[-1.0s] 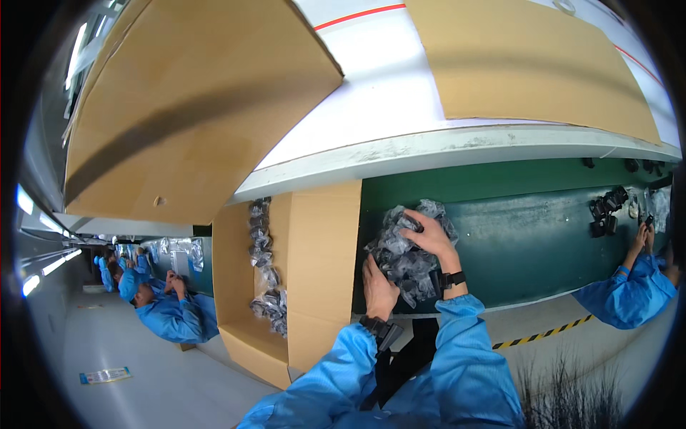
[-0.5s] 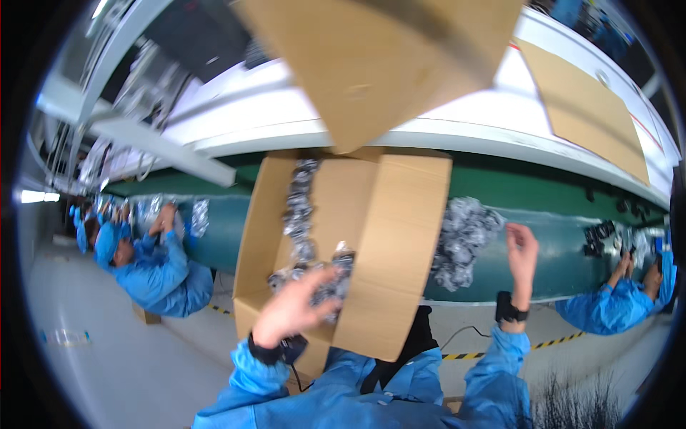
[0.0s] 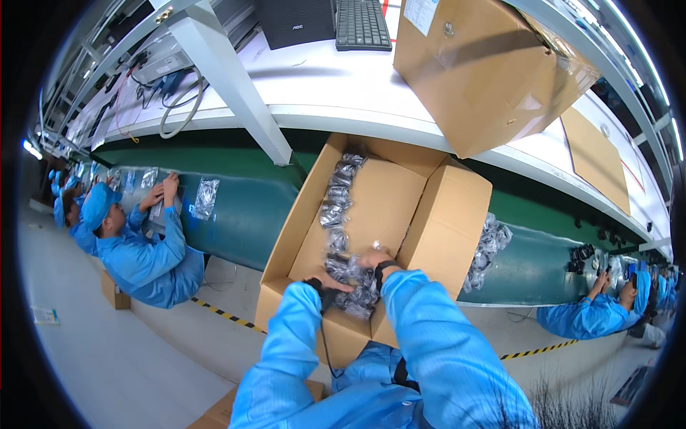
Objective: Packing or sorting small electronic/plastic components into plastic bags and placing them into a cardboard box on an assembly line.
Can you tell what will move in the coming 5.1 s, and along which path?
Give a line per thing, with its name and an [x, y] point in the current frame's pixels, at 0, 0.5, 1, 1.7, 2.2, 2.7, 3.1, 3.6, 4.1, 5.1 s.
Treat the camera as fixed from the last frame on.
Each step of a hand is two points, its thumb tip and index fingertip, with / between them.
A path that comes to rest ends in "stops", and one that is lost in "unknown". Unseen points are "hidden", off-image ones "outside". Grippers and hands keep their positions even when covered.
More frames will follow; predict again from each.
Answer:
open cardboard box: [370, 241] [370, 241] [370, 241] [370, 241] [370, 241] [327, 253] [335, 250] [339, 254] stops
bunch of bagged black components: [352, 281] [330, 295] [340, 255] [498, 261] [496, 252] stops
bunch of bagged black components: [340, 193] [340, 193] [340, 193] [340, 193] [340, 193] [340, 193] [327, 210] [334, 295] [318, 309] [467, 242]
left hand: [325, 307]/[307, 285] [330, 305]/[315, 283] [351, 289]/[328, 239] [493, 279]/[497, 245] [472, 276]/[465, 246] [360, 335]/[357, 321] [375, 338]/[370, 319] [329, 298]/[315, 297] [310, 309]/[320, 298] [475, 255]/[465, 227]
right hand: [332, 272]/[341, 260] [319, 278]/[322, 284] [341, 256]/[346, 242] [500, 263]/[497, 256] [503, 277]/[504, 275] [431, 256]/[431, 242] [317, 196]/[327, 177] [330, 292]/[327, 275] [310, 284]/[324, 285] [475, 244]/[484, 232]

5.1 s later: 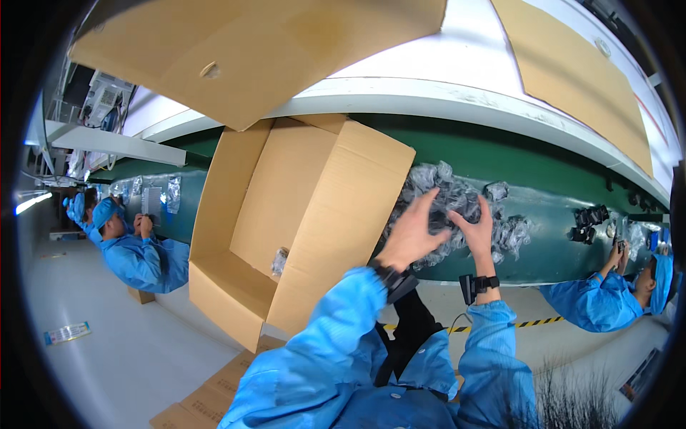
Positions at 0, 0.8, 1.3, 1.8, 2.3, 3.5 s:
small black plastic component: [280, 261] [279, 242] [340, 294] [524, 191] hidden [495, 155]
small clear plastic bag: [280, 261] [279, 242] [336, 303] [464, 196] [447, 169] hidden
left hand: [435, 230]/[423, 191] [288, 253]/[282, 248] [345, 323]/[353, 315] [456, 205]/[455, 194] [437, 165]/[432, 164] [458, 84]/[455, 84]
right hand: [450, 212]/[470, 194] [474, 256]/[481, 244] [348, 298]/[348, 270] [512, 182]/[511, 183] [506, 154]/[507, 151] [501, 187]/[506, 185]

